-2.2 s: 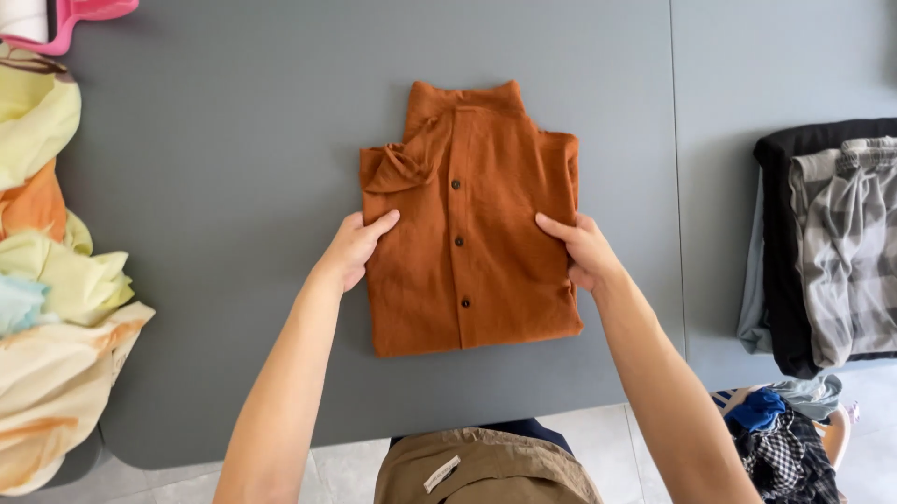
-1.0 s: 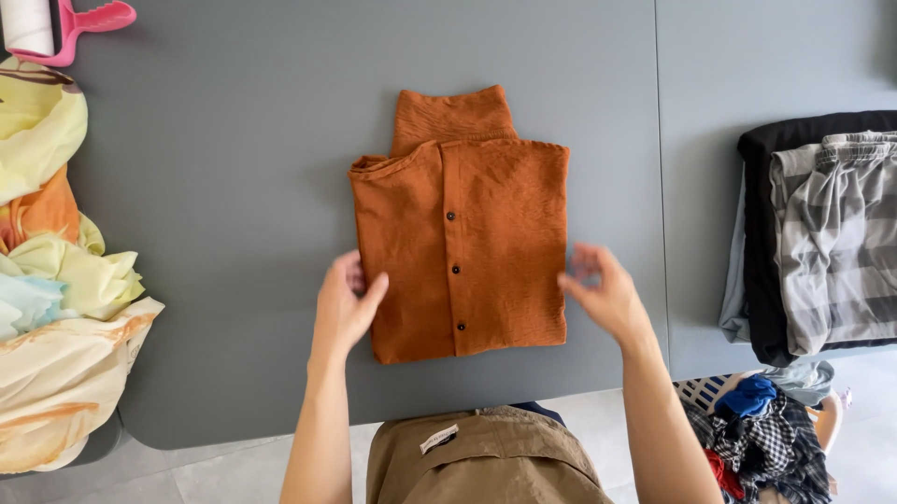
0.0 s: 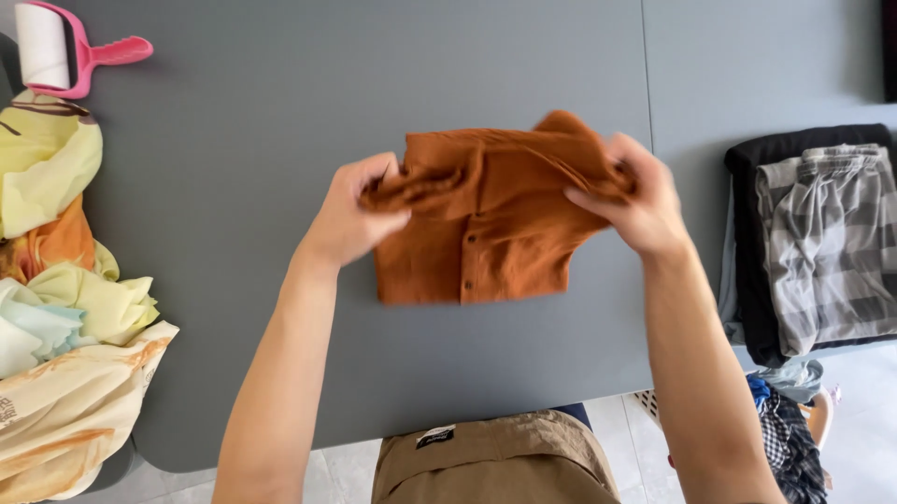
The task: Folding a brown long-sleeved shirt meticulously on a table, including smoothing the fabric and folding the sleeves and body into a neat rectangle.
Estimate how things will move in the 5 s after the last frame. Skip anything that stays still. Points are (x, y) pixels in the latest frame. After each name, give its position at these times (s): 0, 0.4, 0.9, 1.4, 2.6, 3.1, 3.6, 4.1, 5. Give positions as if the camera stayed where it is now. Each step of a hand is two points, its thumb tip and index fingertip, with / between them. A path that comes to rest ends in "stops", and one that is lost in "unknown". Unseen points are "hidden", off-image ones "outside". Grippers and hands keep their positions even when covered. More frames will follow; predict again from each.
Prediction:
brown long-sleeved button shirt: (484, 210) (538, 255) (528, 259) (533, 282) (532, 280) (527, 278) (523, 285) (539, 296) (523, 286)
left hand: (408, 223)/(390, 210) (421, 339)/(427, 360) (548, 342)/(549, 309) (427, 292)/(416, 277) (481, 292)/(468, 269) (481, 351)/(456, 348) (471, 317)/(424, 322) (512, 267)/(447, 266) (444, 237)/(431, 224)
right hand: (569, 205)/(594, 189) (601, 368)/(590, 380) (605, 245)/(597, 218) (628, 277)/(620, 264) (567, 230)/(563, 203) (595, 328)/(596, 299) (582, 283)/(611, 245) (568, 261)/(574, 242) (579, 234)/(588, 211)

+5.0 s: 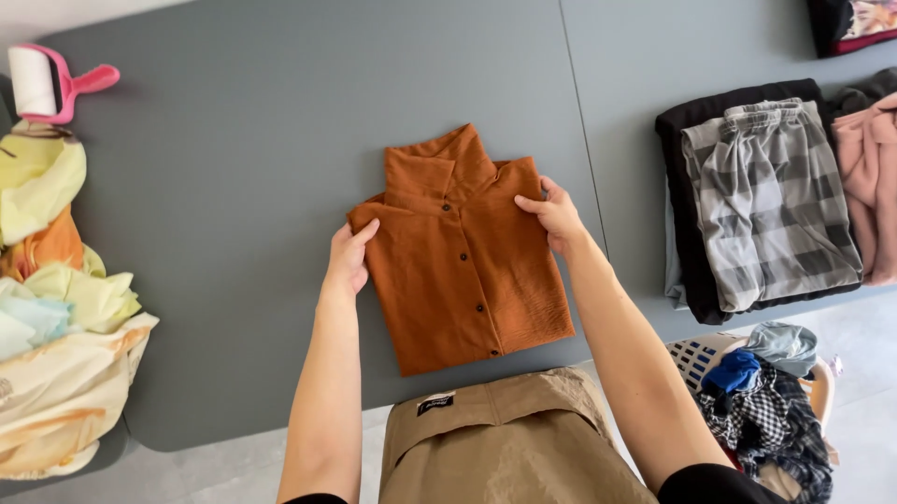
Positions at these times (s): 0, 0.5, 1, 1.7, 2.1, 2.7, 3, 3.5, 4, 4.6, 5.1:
brown long-sleeved button shirt: (460, 259) (461, 260) (397, 113) (439, 165) (429, 207) (424, 200) (422, 197) (416, 211) (423, 269) (428, 260) (421, 269)
left hand: (382, 217)/(375, 208) (401, 220)/(384, 207) (311, 223)/(319, 218) (405, 161)/(405, 132) (440, 267)/(421, 238) (333, 172)/(302, 154) (332, 155)/(320, 151) (341, 317)/(344, 303) (410, 431)/(414, 408) (379, 249)/(382, 208) (372, 293)/(374, 293)
right hand: (504, 205)/(514, 183) (483, 199)/(494, 181) (505, 133)/(516, 128) (444, 270)/(437, 252) (553, 154)/(539, 133) (487, 164)/(505, 140) (483, 131)/(494, 129) (534, 262)/(535, 255) (517, 437)/(505, 418) (462, 273)/(458, 250) (456, 267)/(458, 245)

